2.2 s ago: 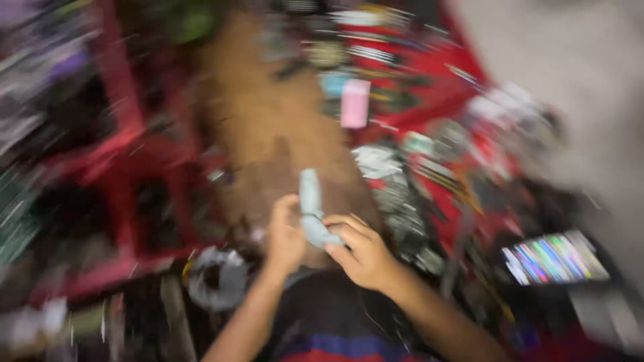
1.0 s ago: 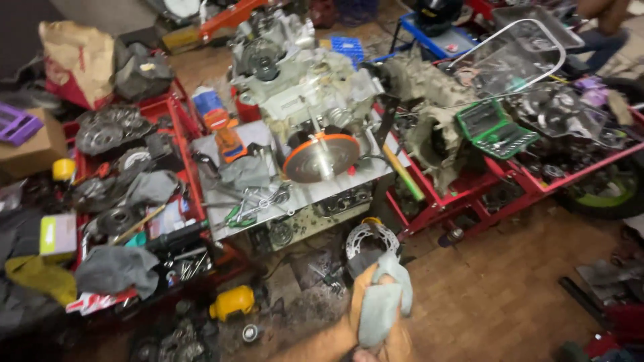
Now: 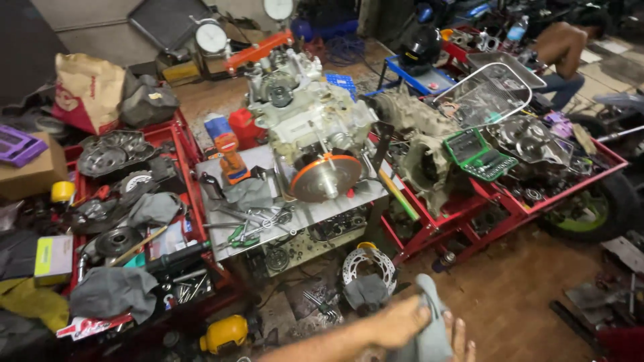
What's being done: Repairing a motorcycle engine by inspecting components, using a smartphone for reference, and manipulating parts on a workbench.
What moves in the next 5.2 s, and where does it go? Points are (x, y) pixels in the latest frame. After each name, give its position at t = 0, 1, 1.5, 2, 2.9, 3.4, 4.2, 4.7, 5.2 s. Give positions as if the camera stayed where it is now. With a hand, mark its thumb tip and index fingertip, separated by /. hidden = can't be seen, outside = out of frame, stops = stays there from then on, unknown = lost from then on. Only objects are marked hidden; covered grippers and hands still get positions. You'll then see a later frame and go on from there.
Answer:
light grey cloth rag: (430, 324) outside outside outside outside outside outside outside hidden
left hand: (431, 314)/(423, 317) outside outside outside outside outside outside outside outside
right hand: (432, 328)/(435, 321) outside outside outside outside outside outside outside outside

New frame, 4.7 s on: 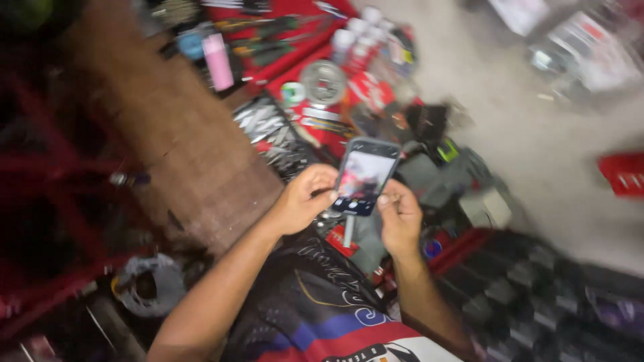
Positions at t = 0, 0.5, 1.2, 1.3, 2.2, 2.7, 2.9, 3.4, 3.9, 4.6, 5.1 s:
smartphone in grey-blue case: (364, 177) outside outside outside outside outside outside outside outside outside outside
left hand: (337, 197)/(339, 175) outside outside outside outside outside outside outside outside outside outside
right hand: (381, 199)/(386, 185) outside/(98, 351) outside outside outside outside outside outside outside outside outside

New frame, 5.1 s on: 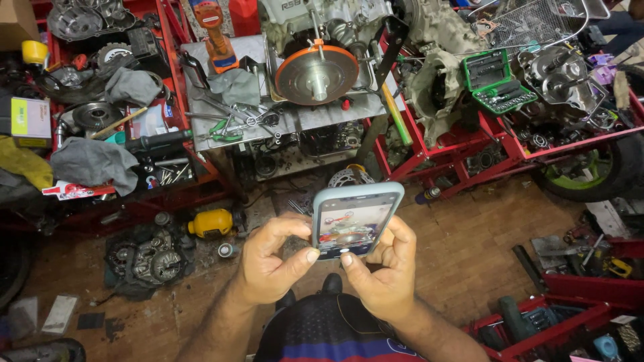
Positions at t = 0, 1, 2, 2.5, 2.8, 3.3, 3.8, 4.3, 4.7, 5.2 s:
left hand: (314, 251)/(308, 232) (340, 234)/(323, 225) (347, 223)/(325, 222) (343, 229)/(324, 227) (343, 235)/(324, 227) (345, 240)/(322, 228) (345, 238)/(322, 226) (343, 232)/(320, 220) (338, 227)/(320, 220) (331, 213)/(317, 221)
right hand: (347, 256)/(380, 215) (379, 243)/(387, 214) (364, 239)/(386, 210) (362, 244)/(385, 213) (361, 247)/(384, 215) (359, 250)/(383, 217) (359, 254)/(382, 217) (358, 249)/(380, 212) stops

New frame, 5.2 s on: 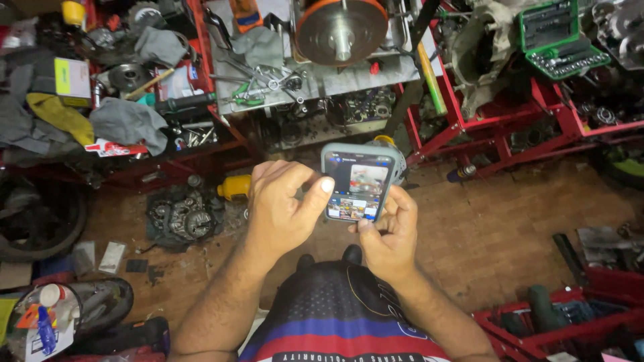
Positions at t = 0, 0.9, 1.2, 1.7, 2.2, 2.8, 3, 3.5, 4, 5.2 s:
left hand: (330, 183)/(317, 191) (338, 199)/(321, 197) (342, 204)/(318, 201) (337, 221)/(326, 200) (331, 223)/(327, 199) (334, 221)/(327, 198) (340, 217)/(326, 197) (340, 213)/(323, 198) (345, 209)/(320, 198) (330, 212)/(323, 190)
right hand: (361, 219)/(388, 183) (362, 225)/(390, 189) (362, 229)/(391, 194) (362, 228)/(393, 191) (350, 231)/(391, 187) (356, 230)/(390, 189) stops

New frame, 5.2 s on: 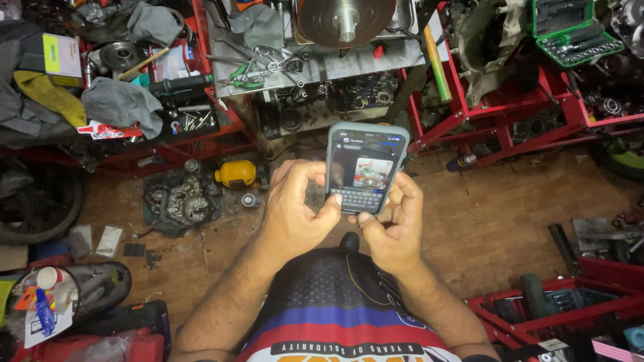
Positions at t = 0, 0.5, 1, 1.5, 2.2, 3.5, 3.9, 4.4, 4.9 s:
smartphone in grey-blue case: (364, 168) (367, 168) (371, 172) (369, 170) (367, 170) (369, 179) stops
left hand: (332, 196)/(326, 174) (335, 206)/(330, 168) (338, 208)/(333, 172) (339, 200)/(331, 169) (354, 197)/(329, 171) (344, 206)/(331, 182) (338, 208)/(332, 181) stops
right hand: (360, 213)/(394, 171) (363, 208)/(397, 168) (368, 203)/(399, 170) (360, 208)/(397, 171) (372, 202)/(398, 173) (373, 203)/(397, 176) (372, 209)/(398, 178) (384, 207)/(398, 178) (376, 208)/(400, 179)

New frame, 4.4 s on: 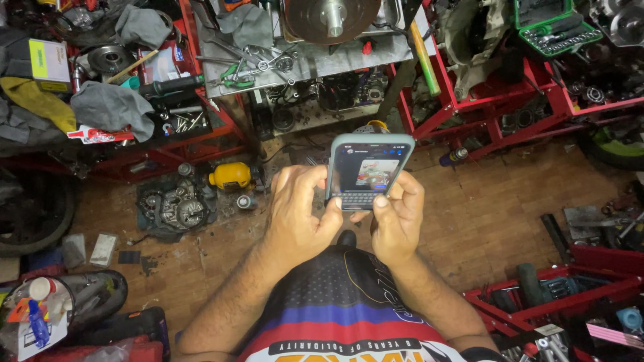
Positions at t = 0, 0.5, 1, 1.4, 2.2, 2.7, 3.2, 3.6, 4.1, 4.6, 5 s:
right hand: (379, 198)/(392, 169) (371, 201)/(393, 170) (360, 206)/(392, 170) (365, 206)/(394, 171) (378, 202)/(394, 172) (380, 203)/(392, 174) (372, 205)/(392, 173) (361, 204)/(392, 170) (362, 201)/(392, 170) (376, 200)/(393, 172) (385, 199)/(395, 172)

